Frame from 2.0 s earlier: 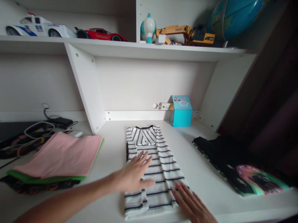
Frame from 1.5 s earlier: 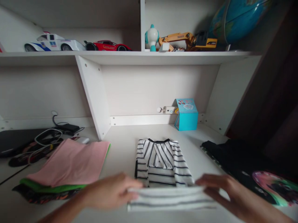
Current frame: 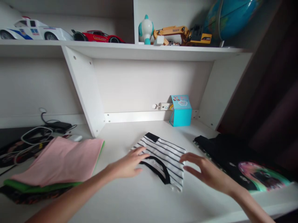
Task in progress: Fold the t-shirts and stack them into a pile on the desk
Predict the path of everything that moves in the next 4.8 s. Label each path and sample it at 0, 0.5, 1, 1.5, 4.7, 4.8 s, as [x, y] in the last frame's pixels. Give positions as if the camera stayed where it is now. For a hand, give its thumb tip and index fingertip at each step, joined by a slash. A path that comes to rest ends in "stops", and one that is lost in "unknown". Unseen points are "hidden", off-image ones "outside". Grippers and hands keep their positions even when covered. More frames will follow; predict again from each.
black-and-white striped t-shirt: [161, 158] [160, 156] [159, 151] [198, 147] [233, 156] [233, 156]
pink t-shirt with lettering: [63, 161] [63, 161] [63, 161] [63, 161] [118, 169] [129, 172]
left hand: [141, 169]/[152, 158] [139, 157]/[139, 158] [143, 153]/[141, 149] [187, 152]/[184, 140] [179, 218]/outside [144, 140]/[147, 145]
right hand: [182, 168]/[177, 163] [173, 180]/[169, 183] [174, 145]/[176, 144] [215, 136]/[215, 137] unknown

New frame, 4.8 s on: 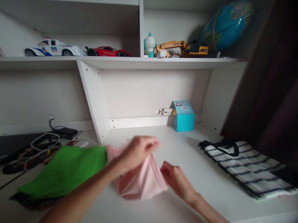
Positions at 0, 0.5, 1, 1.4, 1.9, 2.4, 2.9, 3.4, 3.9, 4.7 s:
pink t-shirt with lettering: [139, 175] [167, 177] [175, 181] [172, 180] [155, 180] [155, 135] [160, 155] [158, 161] [157, 166] [156, 160]
right hand: [163, 167]/[164, 173] [207, 164]/[207, 166] [206, 175]/[207, 173] [209, 177]/[214, 181] [212, 200]/[207, 197] [192, 113]/[191, 115] [208, 167]/[206, 167] [206, 175]/[208, 182] [191, 164]/[189, 165] [182, 189]/[178, 191]

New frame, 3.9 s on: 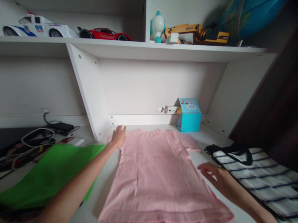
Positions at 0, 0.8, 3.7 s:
pink t-shirt with lettering: [159, 175] [159, 169] [168, 172]
left hand: [123, 137]/[125, 129] [147, 204]/[147, 201] [150, 143]/[147, 134]
right hand: [199, 174]/[195, 174] [188, 206]/[183, 208] unknown

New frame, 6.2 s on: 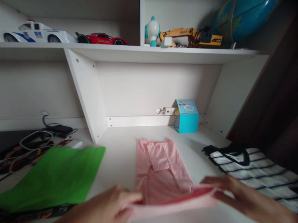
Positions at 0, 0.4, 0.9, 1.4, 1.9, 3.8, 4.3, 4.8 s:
pink t-shirt with lettering: [164, 177] [160, 157] [163, 141] [175, 175] [177, 169] [268, 180] [267, 178] [262, 179]
green t-shirt with beer mug print: [56, 177] [56, 177] [56, 177] [56, 177] [56, 177] [56, 177] [56, 177] [65, 176]
left hand: [133, 203]/[138, 196] [142, 140]/[146, 138] [142, 129]/[143, 125] [177, 196]/[185, 178] [148, 167]/[144, 174] [250, 186]/[232, 161] [163, 162]/[164, 150] [91, 153]/[91, 151]
right hand: [211, 193]/[200, 186] [171, 139]/[171, 140] [179, 129]/[180, 128] [189, 159]/[181, 155] [200, 160]/[202, 166] [292, 172]/[284, 171] [274, 192]/[264, 184] [224, 173]/[218, 163]

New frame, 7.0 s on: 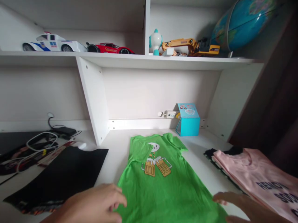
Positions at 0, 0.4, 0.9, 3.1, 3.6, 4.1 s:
green t-shirt with beer mug print: [163, 180] [160, 179] [157, 176] [162, 174] [167, 175] [166, 171]
left hand: [120, 219]/[124, 214] [132, 146]/[134, 148] [150, 158]/[153, 153] [127, 128]/[125, 131] [149, 129]/[148, 134] [151, 146]/[147, 137]
right hand: [229, 215]/[215, 198] [182, 177]/[177, 166] [181, 178]/[176, 166] unknown

